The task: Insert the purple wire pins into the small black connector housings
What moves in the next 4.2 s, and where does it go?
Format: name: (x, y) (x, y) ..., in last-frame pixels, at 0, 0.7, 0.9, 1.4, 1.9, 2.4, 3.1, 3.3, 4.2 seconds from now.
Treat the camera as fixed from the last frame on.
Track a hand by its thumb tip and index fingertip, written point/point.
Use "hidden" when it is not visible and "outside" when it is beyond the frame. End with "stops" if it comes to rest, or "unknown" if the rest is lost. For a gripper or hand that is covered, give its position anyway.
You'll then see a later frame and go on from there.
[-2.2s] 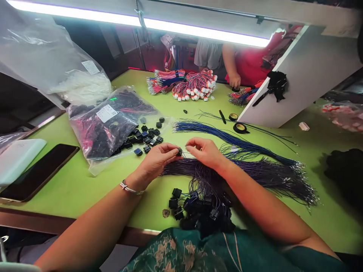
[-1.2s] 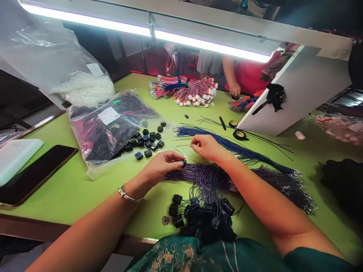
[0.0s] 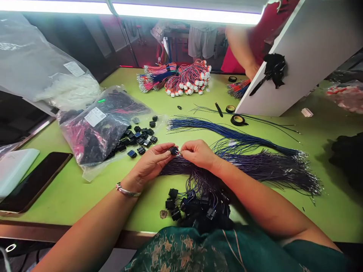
small black connector housing: (174, 150) (177, 153) (179, 154) (177, 152) (181, 154) (226, 211) (219, 201) stops
small black connector housing: hidden hidden hidden hidden hidden hidden (150, 136) (143, 133) (170, 149)
left hand: (173, 152)/(174, 145) (177, 156)/(177, 148) (179, 156)/(178, 149) (178, 155)/(177, 147) (181, 161)/(183, 153) (212, 230)/(222, 227) (154, 139)/(155, 134) (148, 135)/(148, 125) (168, 147)/(170, 144)
right hand: (183, 153)/(183, 159) (185, 154)/(184, 159) (185, 155)/(185, 157) (183, 153)/(183, 155) (187, 146)/(188, 148) (178, 157)/(179, 159) (176, 155)/(176, 158) (178, 150)/(177, 154) (179, 147)/(179, 152)

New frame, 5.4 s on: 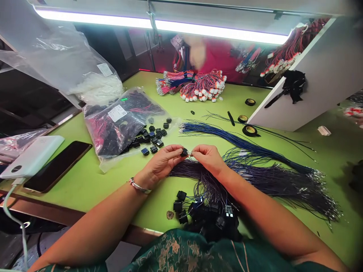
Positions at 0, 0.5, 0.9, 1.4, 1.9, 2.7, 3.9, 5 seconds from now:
thin blue wire: hidden hidden hidden hidden hidden hidden (247, 146) (242, 159)
left hand: (185, 151)/(184, 147) (187, 154)/(187, 146) (189, 156)/(187, 147) (189, 158)/(188, 150) (191, 160)/(191, 152) (190, 158)/(189, 151) (190, 158)/(190, 154) (185, 153)/(185, 147)
right hand: (193, 154)/(192, 158) (194, 155)/(193, 160) (194, 155)/(192, 159) (195, 156)/(193, 160) (195, 158)/(193, 163) (193, 157)/(193, 158) (197, 133)/(196, 135) (197, 154)/(194, 159)

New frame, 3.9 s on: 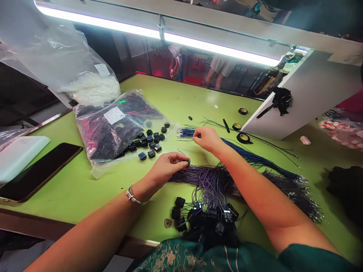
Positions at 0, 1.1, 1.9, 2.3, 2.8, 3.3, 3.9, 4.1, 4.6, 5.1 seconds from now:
small black connector housing: (188, 162) (187, 157) (191, 162) (190, 161) (191, 162) (190, 159) (190, 160) (190, 159) (194, 164) (232, 218)
thin purple wire: (233, 171) (238, 172) (239, 174) (238, 174) (238, 174) (238, 173) (238, 174) (238, 173) (241, 176) hidden
thin blue wire: (243, 153) (239, 165) (239, 166) (238, 167) (238, 167) (238, 166) (238, 166) (238, 166) (243, 168) hidden
left hand: (190, 164)/(189, 160) (185, 158)/(185, 153) (190, 165)/(190, 162) (190, 163)/(189, 157) (191, 164)/(189, 158) (190, 162)/(187, 157) (189, 163)/(187, 158) (190, 163)/(187, 159) (193, 170)/(195, 169) (224, 249)/(233, 234)
right hand: (195, 139)/(194, 141) (196, 160)/(193, 164) (197, 164)/(195, 169) (195, 163)/(194, 163) (194, 163)/(194, 165) (194, 161)/(194, 163) (193, 161)/(193, 162) (193, 160)/(194, 162) (199, 154)/(197, 158) (195, 178)/(190, 178)

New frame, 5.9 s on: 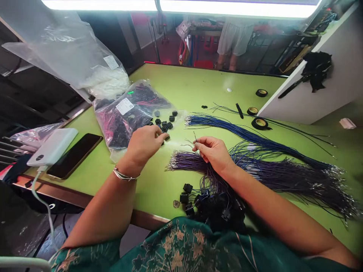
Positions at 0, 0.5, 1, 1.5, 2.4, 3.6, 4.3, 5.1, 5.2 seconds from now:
small black connector housing: (164, 137) (170, 136) (190, 143) (191, 145) (192, 145) (194, 147) stops
thin purple wire: (241, 162) (245, 161) (246, 159) (244, 159) (246, 160) (247, 160) (245, 161) (246, 162) (250, 162)
thin blue wire: hidden hidden hidden hidden hidden hidden (257, 141) (273, 148) (266, 151)
left hand: (171, 139)/(169, 139) (174, 135)/(174, 133) (190, 144)/(191, 136) (192, 144)/(191, 140) (191, 145)/(194, 142) (195, 147)/(194, 143) stops
right hand: (194, 143)/(194, 144) (198, 145)/(196, 147) (199, 147)/(196, 151) (199, 147)/(198, 151) (200, 148)/(197, 153) (200, 149)/(199, 151) (200, 133)/(198, 133) (217, 129)/(216, 130) (210, 138)/(210, 139)

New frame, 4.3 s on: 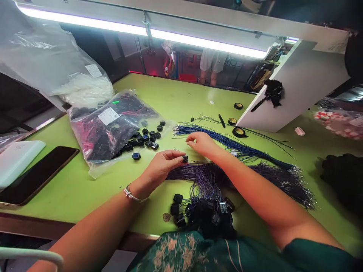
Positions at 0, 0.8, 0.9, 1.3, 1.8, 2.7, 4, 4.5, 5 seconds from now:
small black connector housing: (185, 159) (186, 159) (186, 156) (184, 155) (185, 156) (186, 159) (187, 159) (231, 205) hidden
thin blue wire: (238, 149) (250, 155) (245, 157) (234, 161) (235, 159) (235, 162) (234, 162) (226, 165) hidden
left hand: (185, 158)/(185, 154) (186, 159)/(185, 154) (185, 158)/(184, 153) (182, 157)/(183, 151) (183, 157)/(183, 151) (186, 159)/(186, 156) (187, 158)/(187, 155) (228, 220)/(240, 214) (179, 163)/(182, 156)
right hand: (188, 142)/(186, 143) (204, 140)/(203, 141) (198, 148)/(198, 149) (195, 155)/(194, 157) (195, 156)/(193, 159) (193, 160)/(191, 164) (193, 161)/(191, 163) (202, 156)/(202, 158) (202, 152)/(200, 155)

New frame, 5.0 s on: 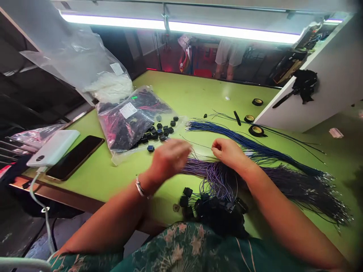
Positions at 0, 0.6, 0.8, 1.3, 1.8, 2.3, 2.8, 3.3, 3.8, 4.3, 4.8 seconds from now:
small black connector housing: hidden (171, 137) (171, 137) (191, 147) (191, 149) (193, 151) (192, 149) (194, 150) (194, 151) stops
thin purple wire: (241, 160) (244, 163) (245, 162) (245, 163) (243, 162) (244, 165) (244, 163) (244, 165) stops
left hand: (189, 157)/(192, 150) (173, 141)/(175, 139) (175, 141)/(176, 137) (191, 146)/(192, 144) (192, 148)/(191, 146) (193, 149)/(192, 146) (194, 153)/(194, 144) (194, 153)/(195, 145) (195, 151)/(194, 146) (198, 154)/(197, 150) (196, 153)/(195, 149)
right hand: (213, 149)/(211, 151) (196, 151)/(195, 154) (203, 148)/(202, 150) (204, 150)/(203, 153) (204, 150)/(203, 154) (204, 151)/(203, 155) (204, 152)/(203, 156) (205, 151)/(203, 156) (203, 152)/(203, 158) (201, 154)/(200, 158) (202, 154)/(200, 157)

